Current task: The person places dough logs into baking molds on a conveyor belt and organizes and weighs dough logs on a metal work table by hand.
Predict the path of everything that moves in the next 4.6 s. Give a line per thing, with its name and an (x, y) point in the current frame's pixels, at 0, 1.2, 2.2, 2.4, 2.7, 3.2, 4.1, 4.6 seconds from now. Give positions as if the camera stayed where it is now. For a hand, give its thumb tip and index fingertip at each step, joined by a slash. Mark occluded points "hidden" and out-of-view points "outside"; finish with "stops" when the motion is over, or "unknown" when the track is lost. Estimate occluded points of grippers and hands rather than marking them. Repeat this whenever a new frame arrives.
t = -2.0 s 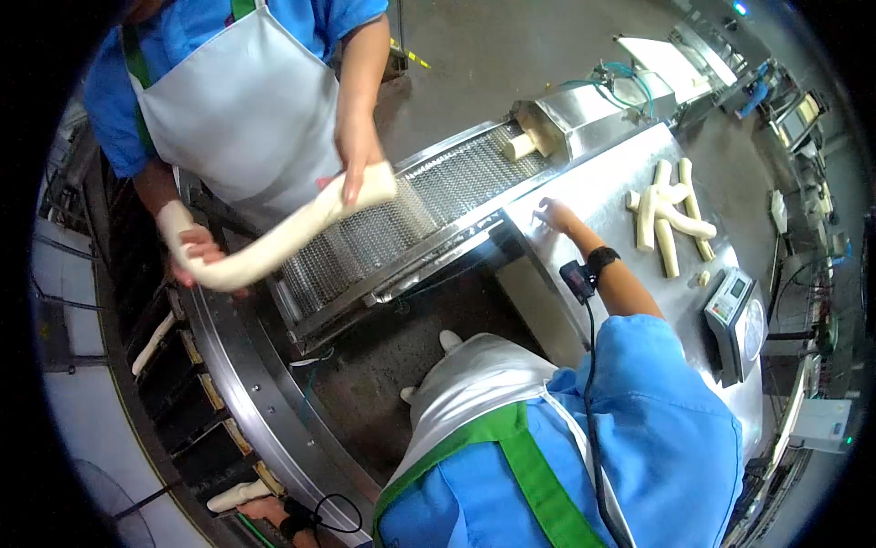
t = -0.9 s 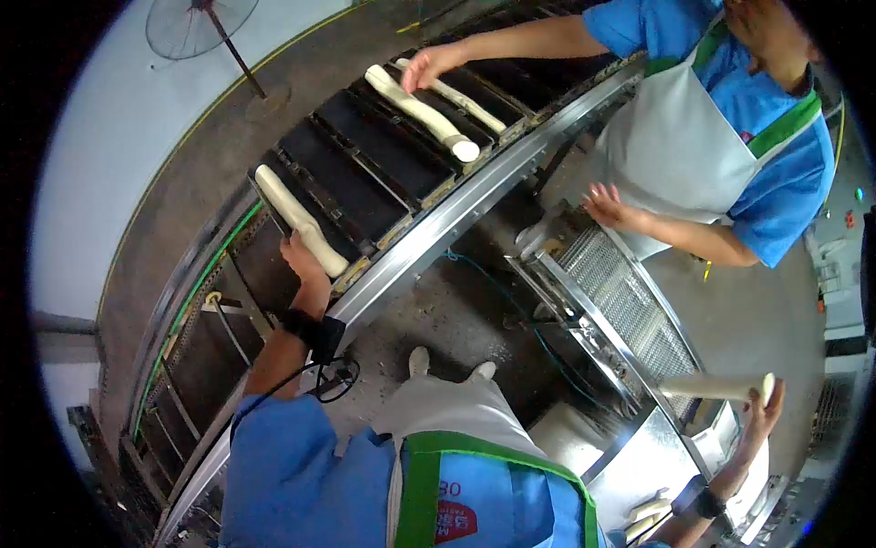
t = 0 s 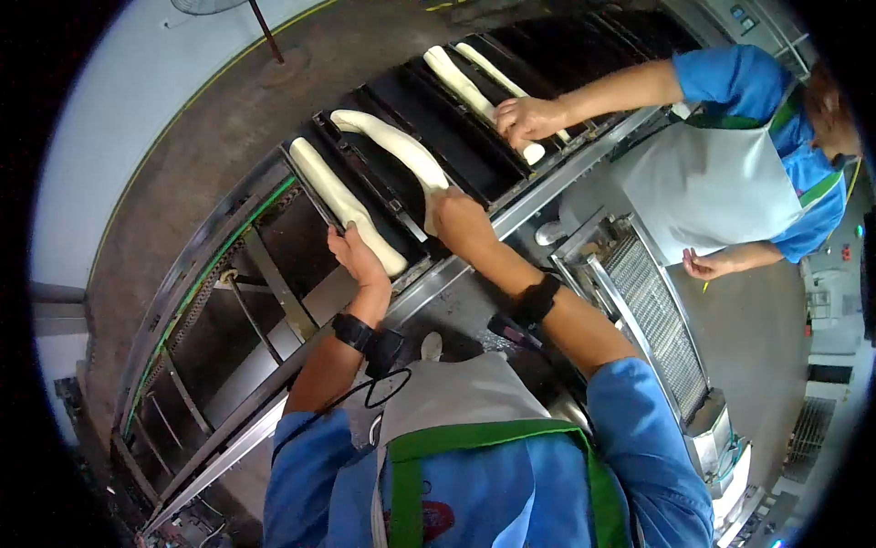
long pale dough log: (404, 148) (381, 158) (374, 154) stops
left hand: (348, 226)/(333, 227) (350, 226)/(331, 229) (361, 209)/(359, 205) (369, 207)/(367, 204) (373, 198)/(378, 195) (335, 214)/(323, 212) (492, 169)/(477, 169) (552, 144)/(544, 136)
right hand: (439, 217)/(437, 209) (355, 129)/(346, 129) (607, 330)/(616, 312) (651, 392)/(657, 387) (661, 399)/(659, 398) (670, 396)/(666, 396) (665, 348)/(661, 348) (686, 349)/(683, 354)

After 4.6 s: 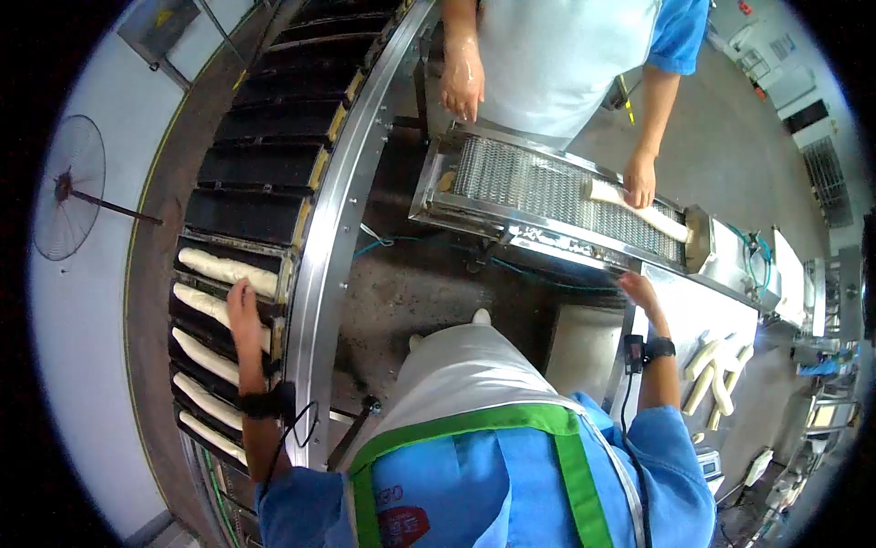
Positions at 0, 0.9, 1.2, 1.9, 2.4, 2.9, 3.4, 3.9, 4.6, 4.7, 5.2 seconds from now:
long pale dough log: hidden (686, 236) (675, 230) (658, 217) (573, 178) (245, 196) (242, 185) (267, 181) (250, 170) (245, 182) (245, 182)
left hand: (249, 290)/(244, 280) (316, 229)/(308, 220) (285, 314)/(276, 305) (236, 344)/(244, 330) (254, 239)/(259, 231) (241, 223)/(254, 218) (240, 224)/(258, 216) (249, 220)/(271, 208) (245, 199)/(257, 188) (246, 187)/(263, 179) (245, 193)/(240, 197)
right hand: (619, 281)/(620, 284) (657, 275)/(661, 276) (663, 238)/(676, 225) (649, 214)/(650, 197) (704, 167)/(714, 115) (293, 192)/(281, 175) (282, 210)/(277, 194) (222, 191)/(222, 194) (279, 194)/(277, 186) (351, 191)/(350, 178) (652, 271)/(650, 271)

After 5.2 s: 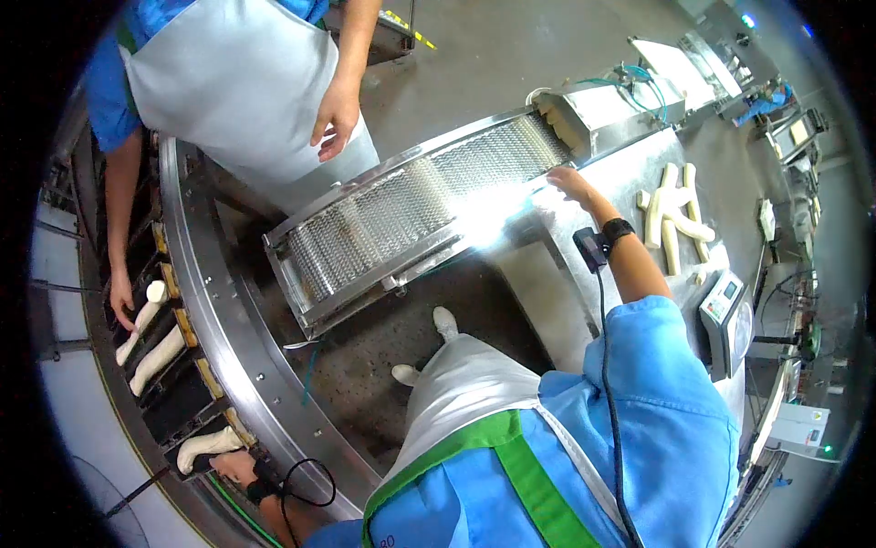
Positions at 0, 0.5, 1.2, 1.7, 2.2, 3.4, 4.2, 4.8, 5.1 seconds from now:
long pale dough log: hidden (555, 133) (541, 148) (500, 137) (119, 449) (107, 419) stops
left hand: (216, 447)/(217, 452) (219, 455)/(215, 465) (212, 453)/(216, 461) (209, 461)/(213, 471) (207, 469)/(212, 481) (204, 452)/(208, 454) (204, 477)/(212, 478) (203, 488)/(208, 502) (171, 370)/(159, 367)
right hand: (547, 179)/(546, 178) (556, 184)/(557, 180) (534, 149)/(533, 144) (548, 106)/(526, 117) (127, 388)/(133, 375) (443, 178)/(441, 178) (502, 139)/(497, 144) (442, 153)/(441, 159) (405, 140)/(406, 147)

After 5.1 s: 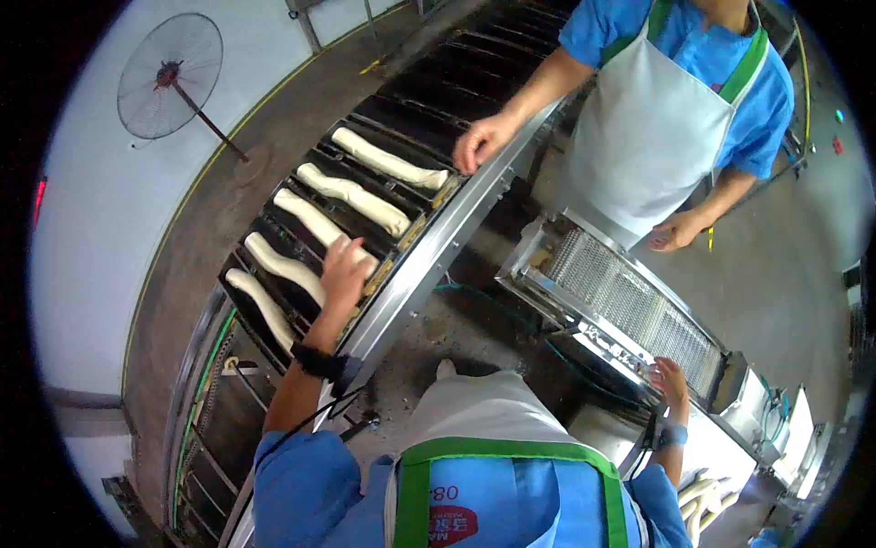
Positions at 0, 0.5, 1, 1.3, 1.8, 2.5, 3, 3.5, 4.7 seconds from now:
long pale dough log: hidden hidden hidden hidden hidden hidden hidden (722, 378) (688, 356)
left hand: (366, 262)/(357, 242) (442, 202)/(437, 191) (421, 185)/(413, 189) (392, 210)/(386, 212) (350, 226)/(338, 240) (469, 174)/(456, 178) (453, 129)/(438, 140) (425, 151)/(415, 167) (412, 159)/(409, 176)
right hand: (660, 362)/(655, 361) (722, 377)/(713, 370) (680, 350)/(673, 348) (658, 343)/(652, 344) (647, 327)/(642, 327) (656, 401)/(653, 398) (671, 361)/(670, 356) (687, 380)/(679, 380) (709, 382)/(718, 370)

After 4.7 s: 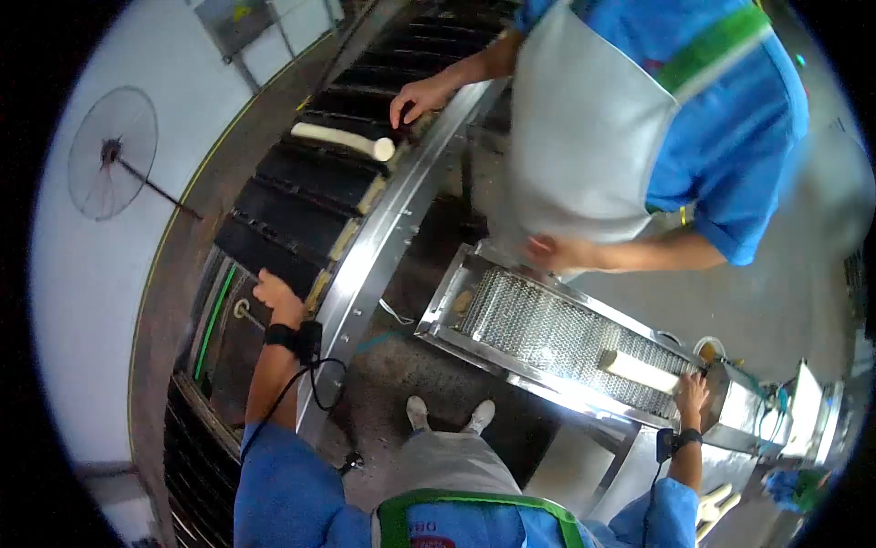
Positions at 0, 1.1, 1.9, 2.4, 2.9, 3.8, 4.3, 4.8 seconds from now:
long pale dough log: (646, 373) (254, 268) (250, 279) stops
pale dough log: hidden hidden hidden hidden hidden (681, 389) (671, 386) (701, 505)
left hand: (263, 271)/(270, 286) (245, 304)/(261, 300) (264, 288)/(255, 297) (255, 279)/(251, 291) (252, 281)/(255, 302) (243, 276)/(251, 294) (304, 271)/(301, 283) (386, 265)/(374, 269)
right hand: (679, 391)/(687, 374) (229, 279)/(240, 262) (486, 351)/(491, 340) (594, 406)/(593, 402) (642, 429)/(639, 429) (683, 395)/(680, 399) (689, 393)/(688, 389) (723, 531)/(737, 519)

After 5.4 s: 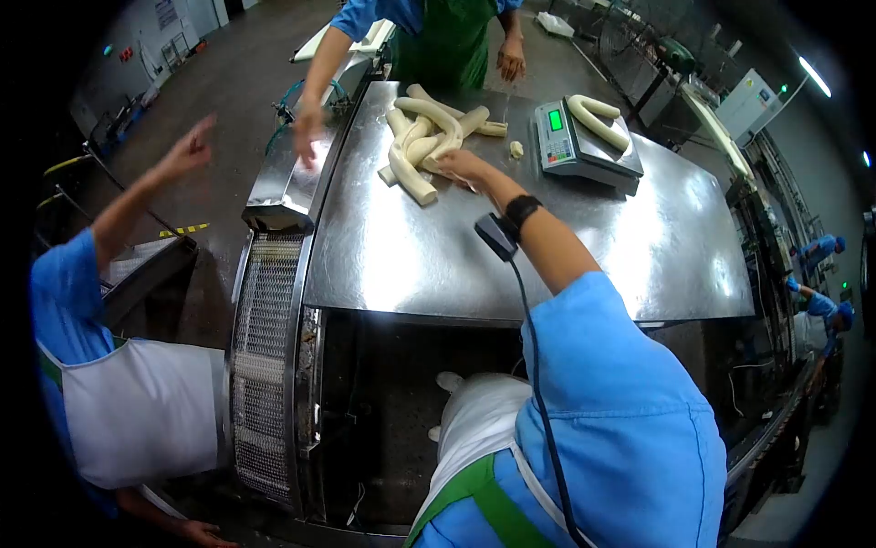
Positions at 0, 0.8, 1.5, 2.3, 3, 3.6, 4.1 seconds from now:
pale dough log: (438, 155) (445, 134) (445, 134) (445, 134) hidden hidden hidden
pale dough log: hidden (268, 243) (236, 218) (454, 65) (430, 121) stops
left hand: (215, 531)/(229, 538) (215, 547)/outside (211, 532)/(218, 537) (206, 517)/(209, 523) (212, 527)/(213, 531) (202, 528)/(197, 530) (255, 449)/(231, 446)
right hand: (433, 167)/(434, 167) (444, 231)/(444, 234) (245, 229)/(242, 213) (443, 41)/(459, 49) (403, 181)/(405, 182) (418, 214)/(418, 220) (581, 140)/(582, 136)

